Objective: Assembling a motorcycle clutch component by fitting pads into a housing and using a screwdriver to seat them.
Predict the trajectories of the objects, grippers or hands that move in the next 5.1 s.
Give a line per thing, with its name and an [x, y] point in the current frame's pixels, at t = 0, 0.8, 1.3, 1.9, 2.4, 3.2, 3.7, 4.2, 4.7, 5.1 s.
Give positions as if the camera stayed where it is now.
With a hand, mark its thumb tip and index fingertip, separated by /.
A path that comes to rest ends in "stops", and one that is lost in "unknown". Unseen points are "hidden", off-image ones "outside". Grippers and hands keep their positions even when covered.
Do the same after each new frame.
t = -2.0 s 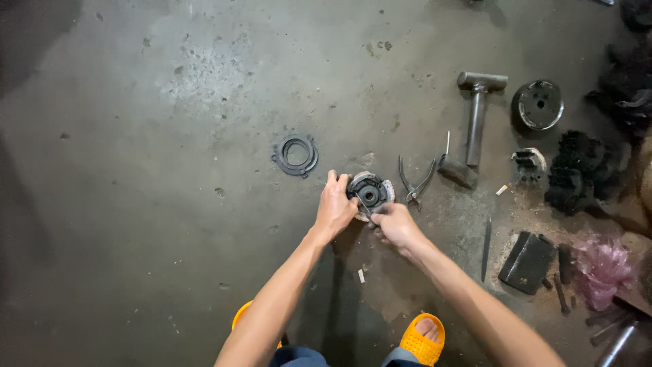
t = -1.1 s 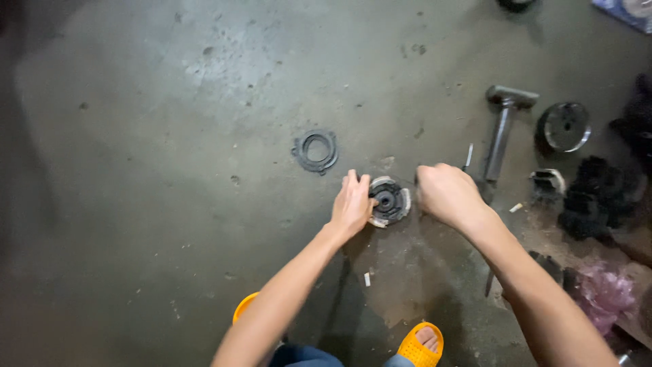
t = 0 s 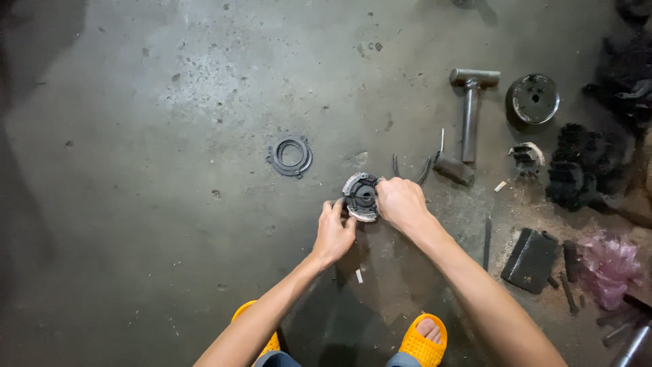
thin screwdriver-like metal tool: [369, 200] [367, 204] [366, 205] [363, 207] [362, 208] [390, 198] [409, 192] [373, 179] [364, 196] [361, 199]
left hand: [354, 220]/[345, 200] [356, 204]/[347, 182] [356, 205]/[346, 187] [352, 202]/[349, 185] [352, 203]/[349, 187] [346, 201]/[346, 188] [359, 223]/[371, 178] [361, 221]/[345, 196] [352, 198]/[345, 169] [351, 195]/[345, 176]
right hand: [380, 190]/[388, 199] [381, 212]/[382, 212] [378, 216]/[377, 214] [372, 217]/[372, 218] [369, 217]/[367, 218] [357, 185]/[361, 187] [424, 200]/[427, 199] [381, 192]/[390, 194] [374, 202]/[375, 206] [371, 210]/[372, 212]

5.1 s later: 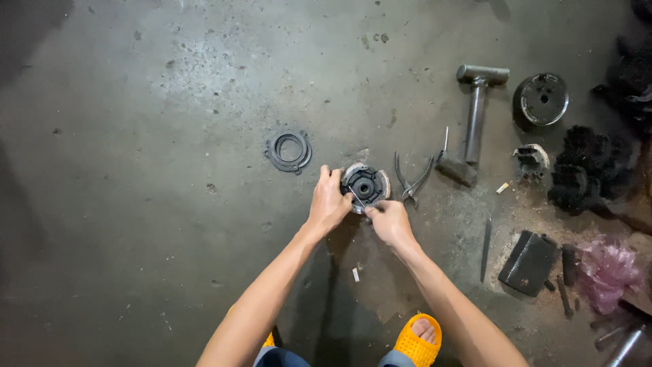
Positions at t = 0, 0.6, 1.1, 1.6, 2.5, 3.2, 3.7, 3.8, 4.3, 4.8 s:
round clutch shoe assembly: [365, 189] [361, 191] [365, 191] [365, 194] [357, 174] [358, 177] [360, 173] [358, 173] [352, 168] [351, 166]
thin screwdriver-like metal tool: [359, 200] [384, 193] [407, 186] [420, 198] [455, 229] stops
metal pliers: [410, 183] [410, 183] [410, 183] [409, 188] [407, 177] [415, 174] [409, 175] [400, 183] [406, 174] [409, 198]
left hand: [349, 196]/[343, 176] [342, 194]/[341, 180] [350, 192]/[343, 179] [358, 221]/[352, 173] [363, 203]/[345, 153] [351, 192]/[360, 155] [361, 202]/[350, 155] [361, 203]/[352, 155] [355, 194]/[342, 152] [296, 148]/[288, 136]
right hand: [368, 212]/[369, 214] [373, 201]/[378, 203] [418, 200]/[426, 198] [403, 200]/[419, 201] [411, 165]/[398, 174] [411, 167]/[400, 173] [403, 161]/[392, 169] [387, 168]/[382, 180] [403, 161]/[391, 170] [398, 191]/[416, 194]

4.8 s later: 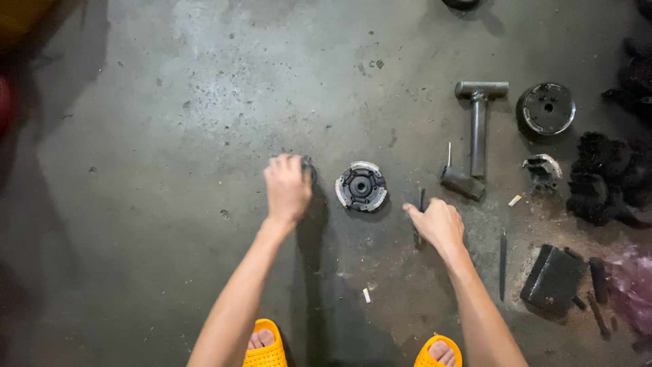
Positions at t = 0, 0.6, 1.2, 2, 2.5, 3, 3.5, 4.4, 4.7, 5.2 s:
metal pliers: [420, 217] [418, 206] hidden hidden [411, 220] [385, 209] [396, 185] [421, 209] stops
wide dark metal ring with tabs: [302, 171] [309, 185] [360, 187] [362, 190] [358, 189] [360, 190] [362, 188] [359, 190] [359, 190] hidden
plain dark metal ring washer: hidden hidden [299, 176] [299, 176] [299, 176] [299, 176] [299, 176] [280, 173] [340, 183] [357, 184]
left hand: [308, 171]/[301, 161] [309, 177]/[301, 170] [347, 199]/[342, 200] [346, 193]/[334, 198] [351, 192]/[333, 194] [350, 192]/[333, 193] [351, 191]/[334, 192] [278, 170]/[273, 169] [346, 183]/[345, 188] [353, 194]/[356, 187]
right hand: [408, 210]/[428, 213] [383, 208]/[382, 206] [379, 187]/[379, 190] [380, 197]/[391, 194] [408, 227]/[411, 224] [377, 202]/[376, 209] [394, 173]/[387, 174] [415, 197]/[424, 189] [407, 198]/[409, 192] [394, 197]/[394, 191]

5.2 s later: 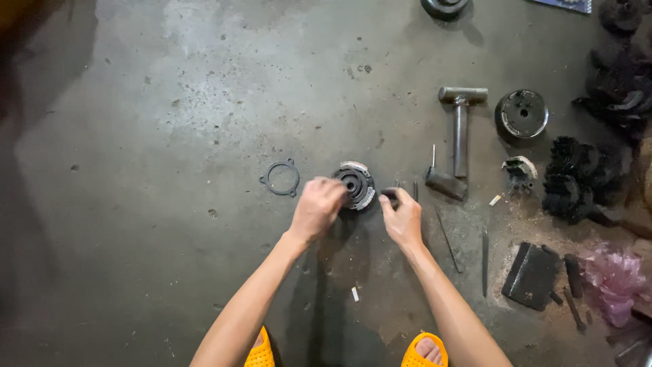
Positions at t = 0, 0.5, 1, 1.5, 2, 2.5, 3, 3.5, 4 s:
thin metal ring with three tabs: [281, 178] [281, 178] [281, 178] [281, 178] [282, 187] [343, 192] [348, 191] [348, 190] [350, 185]
left hand: [342, 196]/[346, 189] [336, 187]/[333, 178] [341, 194]/[328, 183] [320, 179]/[314, 173] [272, 187]/[262, 185] [330, 208]/[335, 206] [329, 184]/[321, 180] [334, 189]/[323, 186] [336, 188]/[322, 185]
right hand: [383, 199]/[383, 193] [359, 188]/[361, 185] [366, 195]/[375, 192] [367, 195]/[376, 190] [378, 194]/[380, 195] [364, 190]/[358, 197] [368, 189]/[368, 183] [373, 185]/[380, 185] [368, 193]/[374, 192]

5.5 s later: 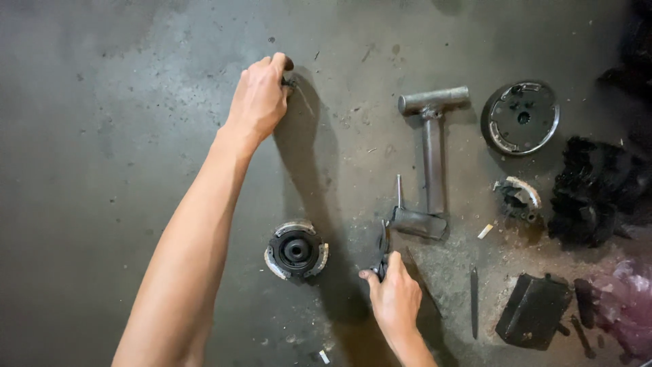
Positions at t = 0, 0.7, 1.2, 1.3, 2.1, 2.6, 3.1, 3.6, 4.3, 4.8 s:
round clutch shoe assembly: [296, 251] [296, 251] [296, 251] [296, 251] [296, 251] [296, 251] [296, 251] [296, 251] [296, 251] [306, 240]
metal pliers: [383, 252] [381, 256] [389, 259] [401, 276] [285, 292] [279, 298] [279, 306] [277, 307] [338, 289] [349, 284]
thin metal ring with three tabs: [296, 251] [296, 251] [296, 251] [296, 251] [296, 251] [296, 251] [296, 251] [296, 251] [296, 251] [306, 240]
small dark retaining clips: [288, 82] [269, 114] [253, 238] [249, 242] hidden hidden hidden hidden [246, 271] [246, 271]
left hand: [281, 89]/[286, 67] [267, 128]/[264, 122] [252, 245]/[254, 241] [246, 249]/[247, 245] [261, 267]/[254, 258] [261, 284]/[254, 279] [267, 289]/[266, 290] [269, 289]/[269, 293] [251, 270]/[254, 266] [306, 250]/[299, 248]
right hand: [365, 273]/[388, 269] [368, 275]/[388, 272] [381, 277]/[395, 272] [396, 274]/[411, 269] [296, 290]/[296, 296] [291, 294]/[302, 314] [288, 301]/[303, 321] [285, 305]/[300, 321] [330, 286]/[330, 286] [353, 298]/[354, 300]

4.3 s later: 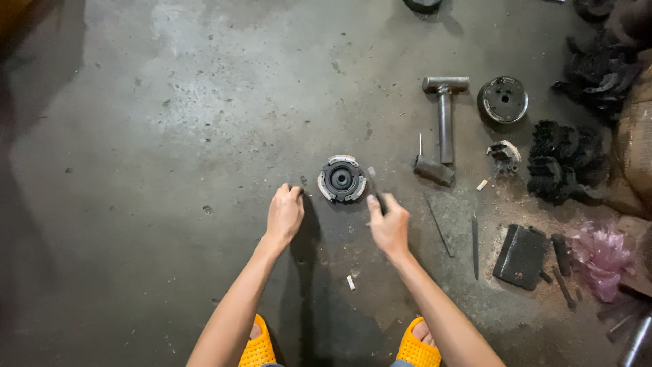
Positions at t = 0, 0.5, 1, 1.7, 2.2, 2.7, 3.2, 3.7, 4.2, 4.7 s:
metal pliers: [377, 194] [378, 213] [362, 207] [361, 207] [360, 208] [359, 209] [359, 209] [373, 218] [382, 210] [378, 203]
left hand: [298, 197]/[300, 195] [344, 183]/[334, 192] [349, 190]/[338, 198] [299, 195]/[296, 193] [307, 201]/[305, 195] [346, 193]/[344, 193] [352, 198]/[345, 195] [348, 200]/[349, 194] [340, 203]/[350, 197] [342, 205]/[349, 199]
right hand: [367, 200]/[366, 204] [380, 227]/[378, 235] [361, 213]/[362, 226] [358, 216]/[359, 223] [355, 218]/[357, 223] [354, 219]/[357, 223] [353, 220]/[357, 225] [367, 228]/[371, 230] [374, 205]/[391, 210] [369, 199]/[386, 200]

